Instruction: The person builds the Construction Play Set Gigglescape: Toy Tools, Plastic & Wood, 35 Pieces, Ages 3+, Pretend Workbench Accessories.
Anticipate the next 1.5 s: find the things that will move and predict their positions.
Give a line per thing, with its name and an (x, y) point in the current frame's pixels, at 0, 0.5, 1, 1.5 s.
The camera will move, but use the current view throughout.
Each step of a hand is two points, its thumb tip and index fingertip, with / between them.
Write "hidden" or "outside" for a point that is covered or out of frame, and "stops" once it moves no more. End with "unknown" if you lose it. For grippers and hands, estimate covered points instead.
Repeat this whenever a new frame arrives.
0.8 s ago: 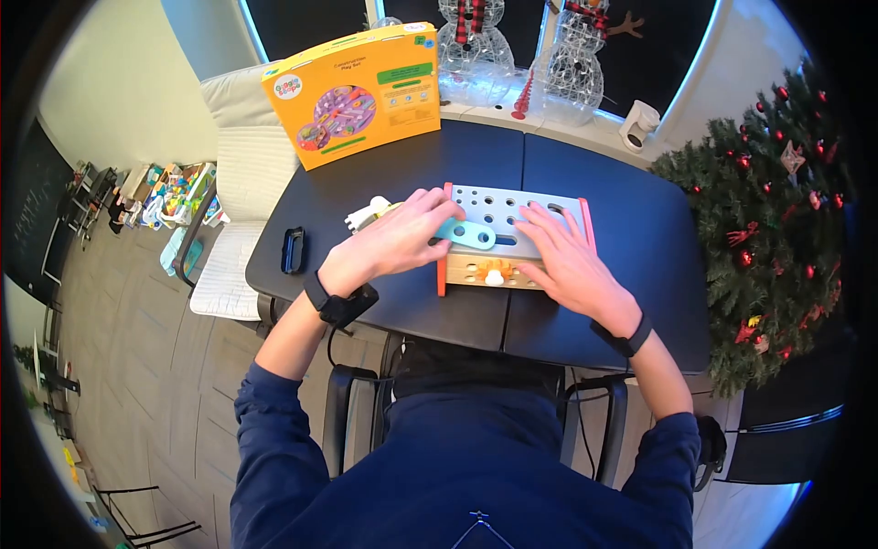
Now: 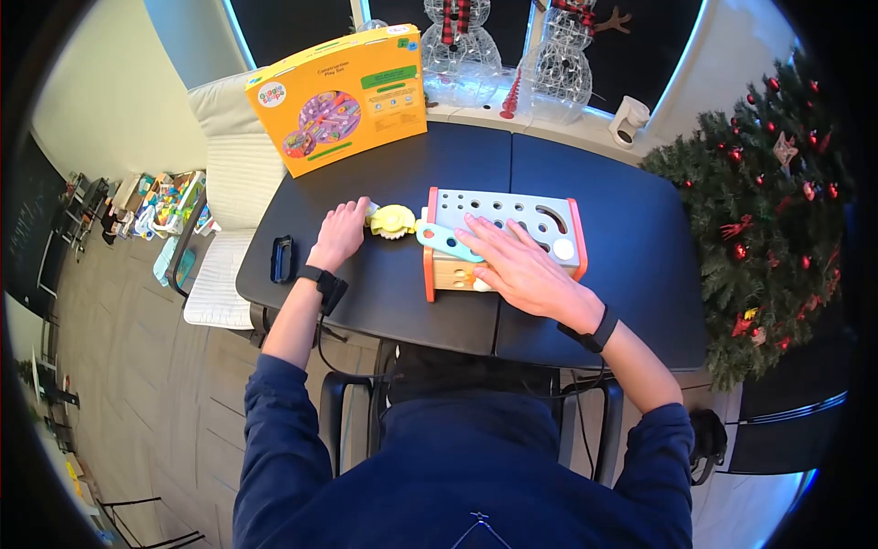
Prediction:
yellow toy circular saw: (394, 221) (398, 165) (453, 171) (451, 193)
left hand: (353, 228)/(366, 200) (376, 187)/(377, 160) (448, 185)/(446, 147) (450, 196)/(451, 157)
right hand: (478, 272)/(462, 234) (477, 272)/(461, 239) (505, 226)/(498, 185) (493, 198)/(456, 166)

